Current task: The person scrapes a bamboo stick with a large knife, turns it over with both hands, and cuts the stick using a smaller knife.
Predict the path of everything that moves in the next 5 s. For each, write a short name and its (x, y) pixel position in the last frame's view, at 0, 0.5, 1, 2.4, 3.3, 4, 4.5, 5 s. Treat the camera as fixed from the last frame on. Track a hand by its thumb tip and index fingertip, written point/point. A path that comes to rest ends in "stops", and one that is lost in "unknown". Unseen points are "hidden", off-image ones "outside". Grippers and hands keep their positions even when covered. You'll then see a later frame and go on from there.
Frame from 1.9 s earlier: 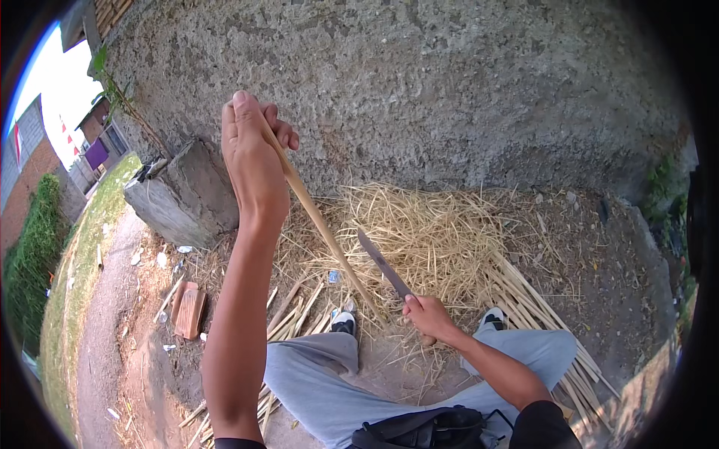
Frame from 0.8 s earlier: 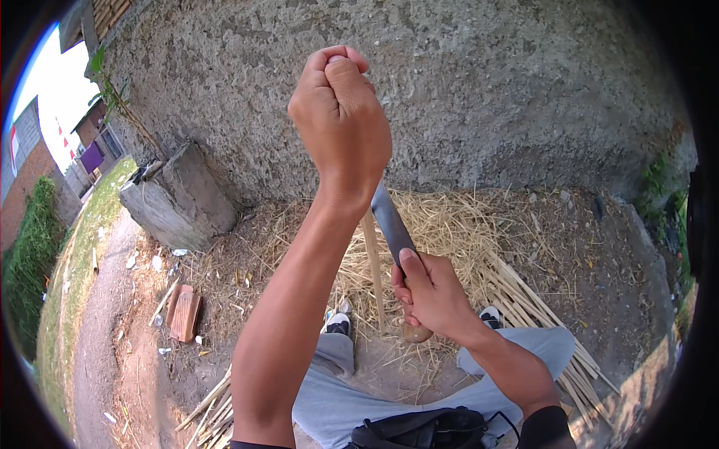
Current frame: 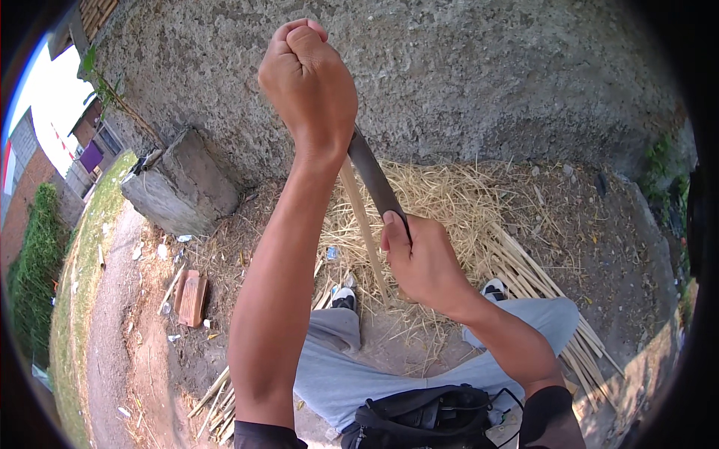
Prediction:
long flat bamboo stick: (358, 209) (362, 198) (365, 195) (370, 205) (357, 203) (355, 191) (351, 191) (328, 207)
large knife with wooden handle: (385, 200) (387, 197) (384, 191) (399, 209) (383, 208) (376, 196) (368, 227) (362, 248)
left hand: (300, 32)/(327, 39) (295, 35)/(324, 41) (300, 35)/(329, 41) (310, 29)/(341, 41) (282, 37)/(310, 45) (287, 36)/(311, 41) (282, 36)/(307, 41) (237, 60)/(266, 71)
right hand: (390, 215)/(387, 248) (394, 213)/(404, 249) (389, 211)/(391, 242) (409, 239)/(415, 268) (402, 232)/(400, 225) (391, 217)/(385, 190) (383, 258)/(382, 223) (377, 277)/(375, 242)

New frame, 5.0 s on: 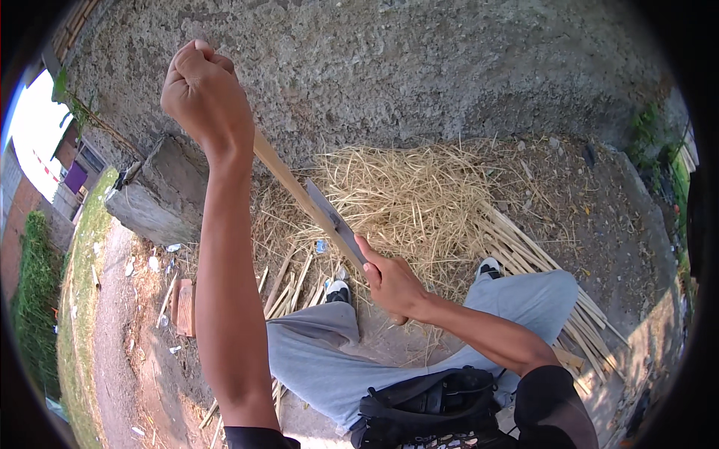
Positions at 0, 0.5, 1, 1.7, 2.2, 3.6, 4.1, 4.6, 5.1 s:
long flat bamboo stick: (303, 199) (290, 202) (301, 193) (313, 196) (304, 194) (287, 195) (286, 198) (288, 191) (298, 173)
large knife with wooden handle: (348, 238) (330, 224) (331, 206) (352, 232) (341, 222) (354, 261) (385, 288) (397, 279) (385, 230)
left hand: (187, 49)/(219, 56) (172, 66)/(190, 63) (186, 39)/(210, 37) (205, 37)/(231, 34) (188, 47)/(209, 48) (159, 57)/(179, 47) (154, 72)/(175, 63) (180, 61)/(195, 52) (218, 11)/(250, 31)
right hand: (368, 267)/(361, 230) (360, 259)/(348, 217) (358, 253)/(351, 201) (378, 266)/(370, 229) (369, 261)/(359, 219) (383, 302)/(371, 269) (405, 313)/(399, 292) (405, 296)/(402, 284) (401, 255)/(396, 233)

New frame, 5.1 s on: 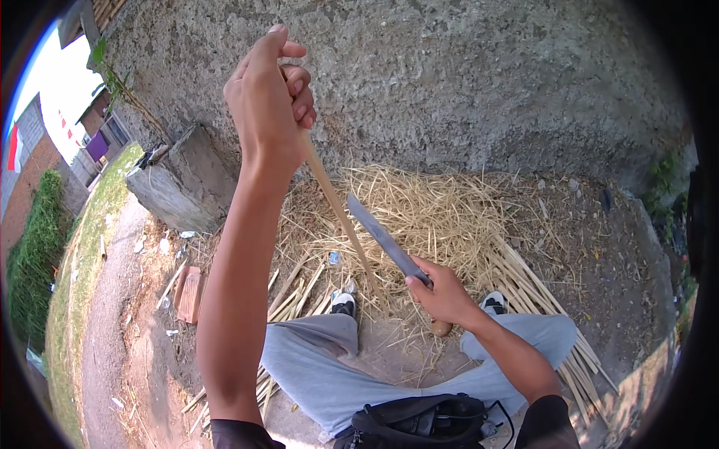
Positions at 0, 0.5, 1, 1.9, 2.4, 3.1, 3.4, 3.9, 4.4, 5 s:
long flat bamboo stick: (333, 199) (335, 215) (325, 216) (335, 226) (344, 229) (289, 215) (289, 223) (294, 224) stops
large knife with wooden handle: (399, 256) (371, 238) (356, 227) (359, 240) (377, 286) (353, 274) (364, 285) (361, 279) (360, 278) (385, 311)
left hand: (277, 37)/(304, 61) (269, 36)/(286, 92) (226, 78)/(247, 104) (218, 77)/(241, 116) (248, 73)/(265, 114) (185, 111)/(196, 140) (186, 117)/(194, 152) (190, 117)/(196, 155) (186, 115)/(193, 155) (183, 108)/(187, 150)
right hand: (410, 281)/(408, 260) (381, 256)/(376, 240) (372, 258)/(377, 263) (372, 275)/(375, 280) (384, 308)/(391, 309) (369, 304)/(373, 305) (377, 302)/(383, 303) (379, 295)/(386, 298) (377, 302)/(383, 305) (397, 330)/(400, 327)

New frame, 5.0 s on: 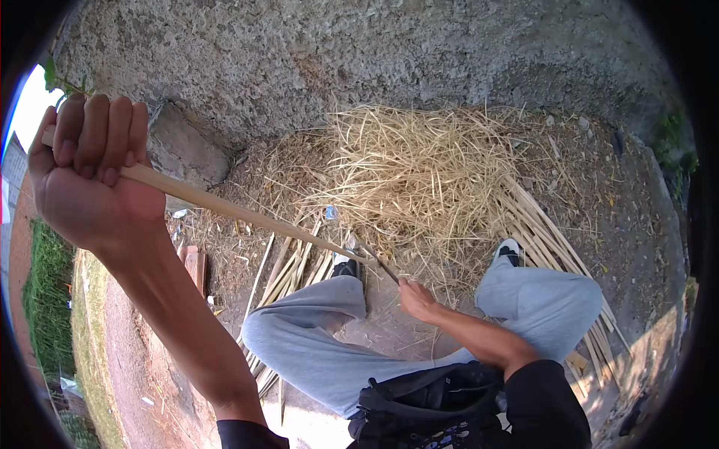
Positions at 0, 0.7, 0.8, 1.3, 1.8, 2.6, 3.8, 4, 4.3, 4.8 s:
long flat bamboo stick: (230, 209) (226, 205) (226, 208) (230, 211) (221, 212) (224, 205) (212, 246) (215, 248) (224, 246) (222, 245)
large knife with wooden handle: (389, 273) (420, 261) (409, 249) (357, 253) (338, 246) (356, 251) (398, 280) (380, 279) (410, 284) (380, 279)
left hand: (60, 119)/(67, 168) (76, 116)/(85, 147) (75, 125)/(87, 147) (75, 145)/(82, 157) (64, 140)/(75, 165) (74, 134)/(84, 153) (55, 194)/(67, 235) (60, 199)/(71, 232) (63, 196)/(74, 222) (72, 197)/(78, 213)
right hand: (403, 292)/(406, 289) (433, 278)/(436, 277) (422, 267)/(427, 267) (373, 271)/(382, 274) (365, 272)/(373, 272) (374, 272)/(380, 274) (407, 294)/(411, 294) (393, 295)/(398, 295) (414, 295)/(421, 297) (390, 294)/(396, 295)

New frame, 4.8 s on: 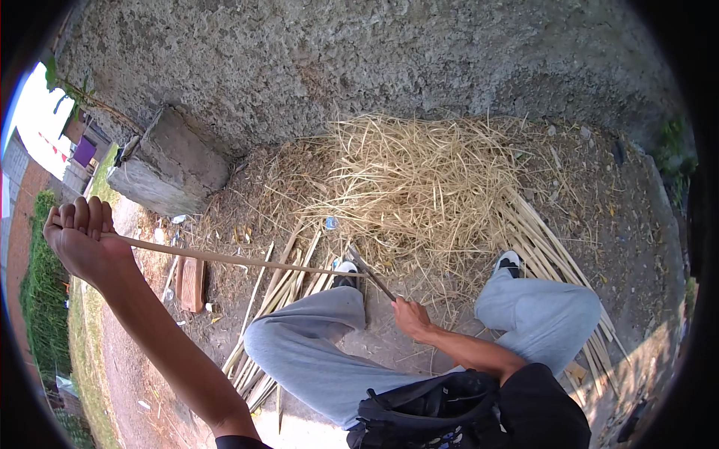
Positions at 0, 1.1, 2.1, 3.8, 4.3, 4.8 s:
long flat bamboo stick: (221, 258) (219, 265) (227, 265) hidden hidden (403, 201)
large knife with wooden handle: (383, 288) (371, 288) (425, 300) (420, 304) (419, 275) (534, 163)
left hand: (64, 206)/(71, 224) (68, 222)/(67, 230) (64, 224)/(72, 232) unknown
right hand: (393, 304)/(399, 305) (387, 307)/(391, 305) (431, 311)/(431, 309) (427, 318)/(429, 324) (427, 299)/(437, 299) (543, 161)/(525, 171)

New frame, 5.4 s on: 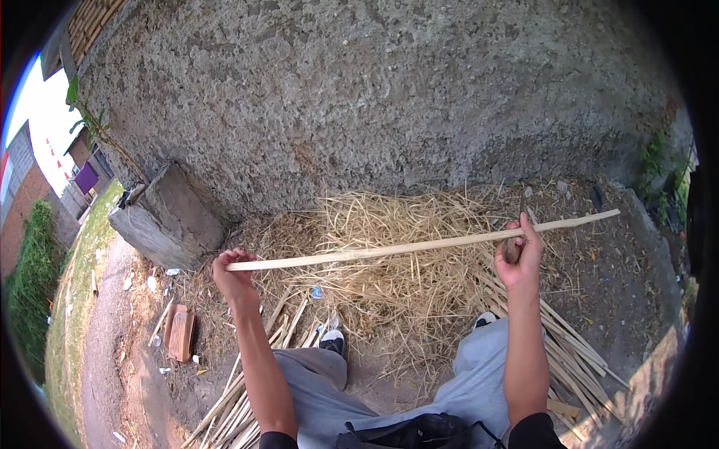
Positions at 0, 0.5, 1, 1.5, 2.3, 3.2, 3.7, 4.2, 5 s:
long flat bamboo stick: (410, 247) (413, 187) (414, 256) (400, 261) (413, 264) (432, 262) (420, 259) (404, 258) (413, 260)
large knife with wooden handle: (520, 230) (517, 217) (502, 212) (497, 213) (504, 212) (510, 214) (507, 212) (488, 219) (499, 215)
left hand: (223, 255)/(228, 258) (318, 276)/(301, 266) (335, 273)/(326, 247) (329, 278)/(327, 273) (331, 270)/(333, 278) (370, 294)/(360, 270) (351, 283)/(351, 275) (345, 281)/(343, 273) (362, 287)/(354, 268)
right hand: (522, 218)/(520, 224) (514, 214)/(510, 220) (510, 214)/(494, 223) (503, 215)/(491, 222) (507, 217)/(497, 224) (509, 220)/(499, 225) (504, 222)/(497, 219) (483, 220)/(482, 223) (497, 218)/(491, 225)

